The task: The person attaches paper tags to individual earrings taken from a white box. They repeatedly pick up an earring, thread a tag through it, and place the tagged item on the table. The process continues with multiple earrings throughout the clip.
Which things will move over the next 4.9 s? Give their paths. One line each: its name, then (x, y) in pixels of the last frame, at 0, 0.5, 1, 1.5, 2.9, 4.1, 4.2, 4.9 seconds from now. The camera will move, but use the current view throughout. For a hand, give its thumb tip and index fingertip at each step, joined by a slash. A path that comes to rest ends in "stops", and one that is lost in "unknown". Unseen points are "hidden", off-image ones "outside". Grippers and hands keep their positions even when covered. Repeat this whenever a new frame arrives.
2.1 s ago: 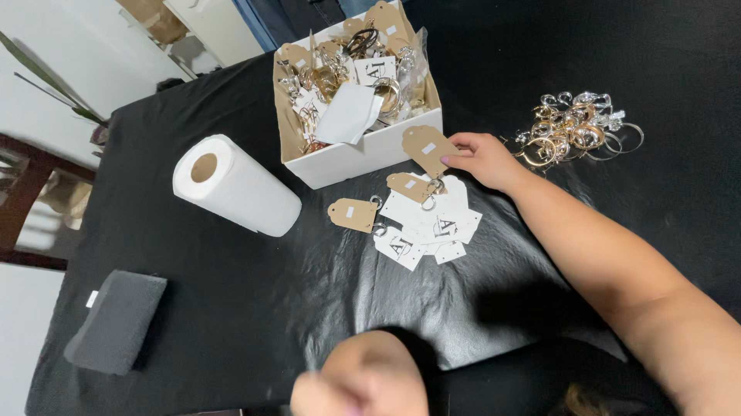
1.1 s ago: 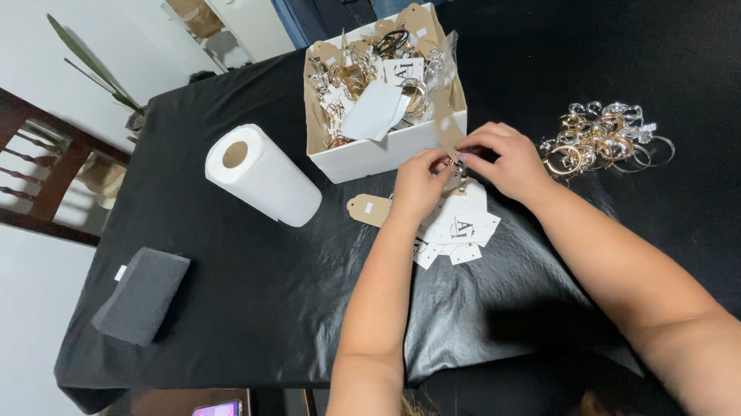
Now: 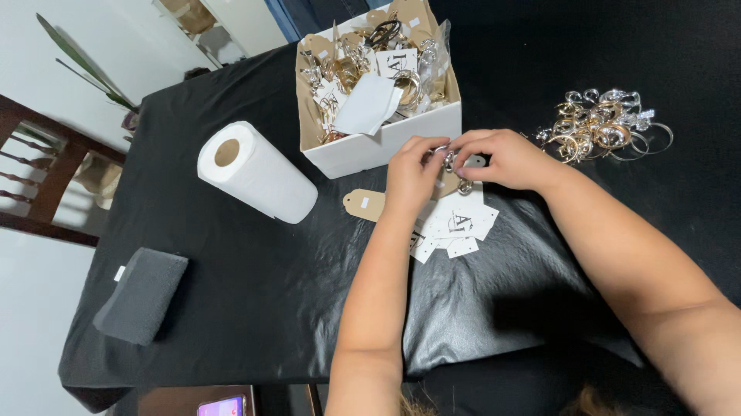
brown and white paper tag: (469, 165) (448, 183) (471, 180) (470, 168) (463, 159) (478, 118) (489, 110) (431, 146)
silver hoop earring: (448, 158) (449, 154) (447, 150) (448, 153) (479, 158) hidden hidden (533, 128)
silver hoop earring: (464, 187) (478, 182) (492, 177) (491, 177) hidden (469, 158) (474, 150) (451, 170)
left hand: (443, 153)/(447, 141) (441, 151)/(448, 134) (435, 151)/(442, 135) (441, 152)/(449, 136) (450, 151)/(454, 143) (456, 151)/(459, 147) (458, 153)/(459, 153) (442, 145)/(439, 154)
right hand: (457, 172)/(456, 170) (459, 166)/(456, 161) (456, 149)/(454, 143) (456, 146)/(453, 140) (483, 165)/(480, 145) (467, 145)/(466, 130) (472, 139)/(472, 126) (535, 127)/(533, 123)

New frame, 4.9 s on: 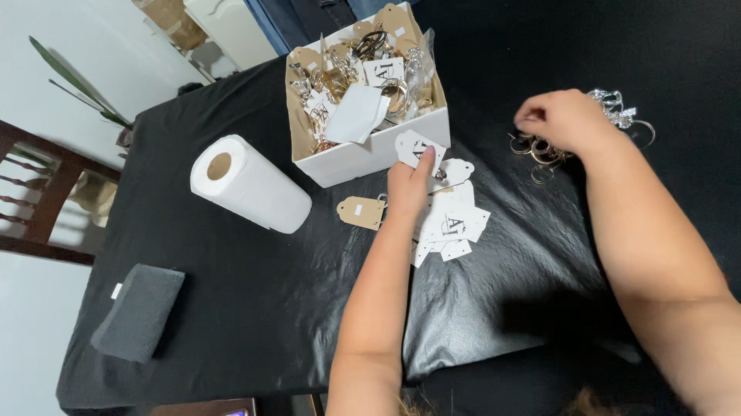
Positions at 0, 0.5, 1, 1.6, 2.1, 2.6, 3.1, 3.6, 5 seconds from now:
brown and white paper tag: (419, 151) (415, 152) (437, 130) (420, 143) (443, 168) (441, 169) (431, 173) (425, 177) hidden
brown and white paper tag: (360, 211) (360, 211) (360, 211) (360, 211) (360, 211) (360, 211) (360, 211) (379, 212) (444, 189)
silver hoop earring: (440, 174) (438, 182) (455, 156) (452, 154) (486, 135) hidden hidden hidden hidden
silver hoop earring: (382, 199) (382, 199) (382, 199) (382, 199) (382, 199) (382, 199) (382, 199) (390, 190) (443, 155)
silver hoop earring: hidden hidden hidden hidden hidden hidden (384, 227) hidden (435, 179)
left hand: (430, 150)/(428, 159) (430, 151)/(437, 166) (446, 166)/(446, 152) (448, 164)/(443, 162) (427, 158)/(428, 165) (428, 171)/(433, 168) (350, 162)/(354, 158) (384, 197)/(384, 195) (432, 158)/(433, 157)
right hand: (519, 129)/(517, 124) (445, 172)/(444, 160) (455, 154)/(449, 146) (455, 150)/(451, 141) (488, 129)/(485, 120) (516, 124)/(514, 109) (448, 190)/(442, 169) (437, 190)/(434, 176) (445, 155)/(445, 152)

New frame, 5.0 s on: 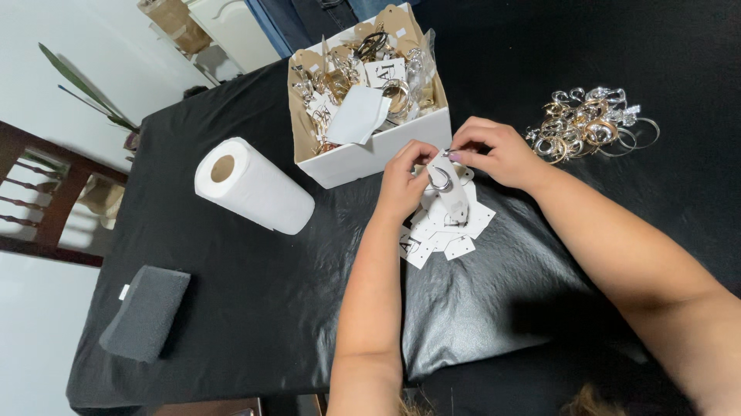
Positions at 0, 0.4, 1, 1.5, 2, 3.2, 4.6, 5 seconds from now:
brown and white paper tag: (449, 188) (453, 190) (458, 189) (448, 183) (454, 186) (443, 128) (460, 155) (482, 167)
silver hoop earring: (448, 155) (464, 148) (452, 154) (469, 144) hidden hidden hidden hidden
silver hoop earring: (440, 179) (432, 180) (437, 177) hidden hidden (457, 167) (443, 164) (450, 157)
left hand: (437, 158)/(438, 156) (433, 155)/(437, 152) (439, 158)/(441, 151) (448, 166)/(447, 153) (446, 195)/(447, 163) (455, 165)/(457, 159) (440, 157)/(441, 144) (444, 155)/(444, 147)
right hand: (450, 154)/(450, 151) (468, 146)/(469, 142) (455, 149)/(451, 143) (474, 140)/(475, 133) (519, 131)/(517, 113) (463, 143)/(464, 135) (464, 134)/(465, 130) (458, 145)/(458, 141)

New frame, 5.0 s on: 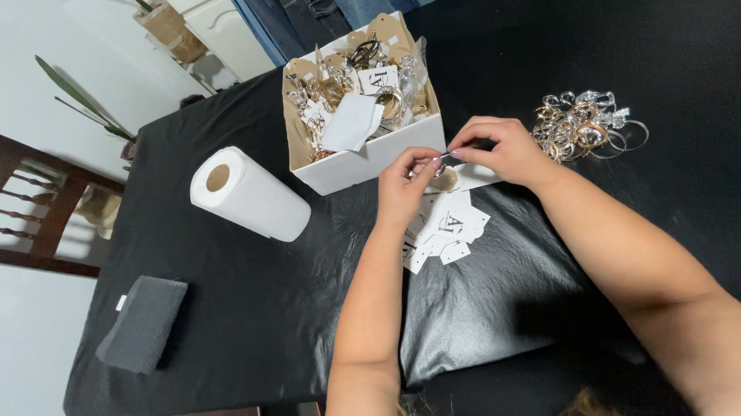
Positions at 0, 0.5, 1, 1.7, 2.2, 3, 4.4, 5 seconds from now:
brown and white paper tag: (475, 174) (474, 176) (472, 179) (480, 172) (455, 160) (451, 189) hidden hidden
red cherry earring: hidden hidden hidden hidden hidden hidden (466, 139) (433, 160)
left hand: (437, 163)/(437, 155) (438, 163)/(438, 157) (443, 168)/(436, 146) (446, 174)/(444, 151) (368, 150)/(360, 135) (354, 114)/(343, 127) (420, 134)/(428, 131) (420, 147)/(425, 139)
right hand: (450, 153)/(450, 149) (448, 155)/(448, 151) (448, 162)/(449, 162) (497, 175)/(483, 151) (466, 155)/(472, 151) (435, 204)/(438, 200) (450, 151)/(436, 145) (442, 160)/(444, 145)

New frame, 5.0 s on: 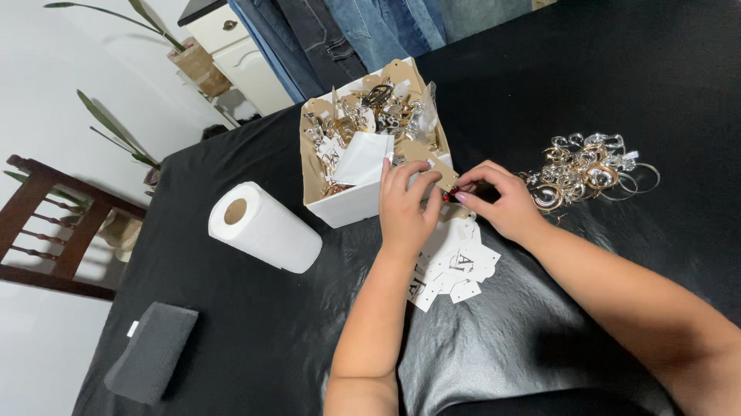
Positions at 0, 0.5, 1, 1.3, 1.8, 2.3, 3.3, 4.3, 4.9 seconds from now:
brown and white paper tag: (428, 165) (434, 168) (440, 171) (433, 174) (447, 196) (448, 195) (442, 193) (419, 161) (430, 171)
red cherry earring: (447, 196) (455, 205) (466, 210) (470, 210) (467, 206) (467, 204) (471, 200) hidden (568, 171)
red cherry earring: hidden hidden hidden hidden hidden hidden (463, 197) (458, 186) (481, 183)
left hand: (435, 184)/(439, 177) (445, 190)/(449, 188) (453, 196)/(458, 191) (460, 201)/(463, 195) (464, 195)/(466, 192) (462, 192)/(463, 189) (451, 191)/(458, 182) (438, 190)/(446, 188) (465, 201)/(460, 184)
right hand: (456, 197)/(458, 183) (457, 195)/(458, 191) (463, 203)/(466, 198) (468, 202)/(471, 198) (467, 197)/(472, 196) (467, 192)/(468, 185) (468, 185)/(464, 184) (486, 181)/(484, 167) (470, 186)/(467, 180)

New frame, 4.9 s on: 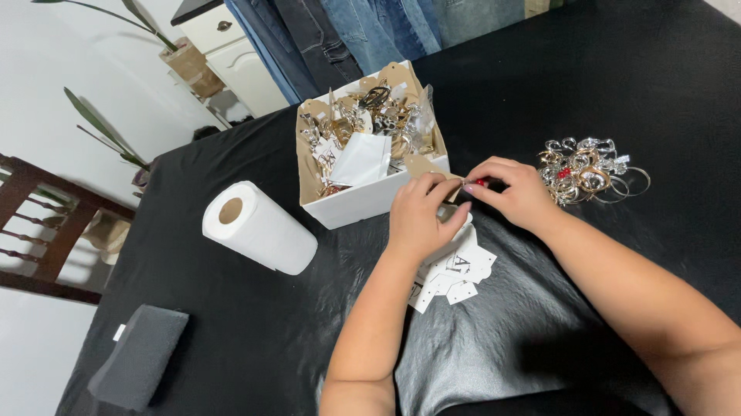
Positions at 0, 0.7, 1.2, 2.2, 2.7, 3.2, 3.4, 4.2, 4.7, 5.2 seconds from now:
brown and white paper tag: (428, 172) (444, 196) (446, 196) (448, 198) (446, 199) (437, 230) (434, 237) stops
brown and white paper tag with silver earrings: hidden hidden hidden hidden hidden hidden hidden (413, 130) (440, 172) (431, 163)
red cherry earring: (479, 184) (475, 190) (478, 189) (468, 196) (509, 184) (559, 180) (580, 178) stops
left hand: (463, 201)/(459, 185) (453, 194)/(454, 190) (456, 195)/(456, 190) (456, 194)/(460, 189) (443, 202)/(446, 196) (444, 226)/(438, 207) (429, 229)/(425, 217) (409, 178)/(402, 169) (440, 184)/(432, 155) (441, 178)/(428, 175)
right hand: (468, 187)/(465, 181) (460, 193)/(459, 185) (462, 190)/(463, 186) (467, 187)/(469, 185) (501, 173)/(502, 172) (522, 161)/(526, 145) (458, 157)/(459, 145) (441, 143)/(436, 111) (461, 181)/(455, 164) (461, 189)/(450, 179)

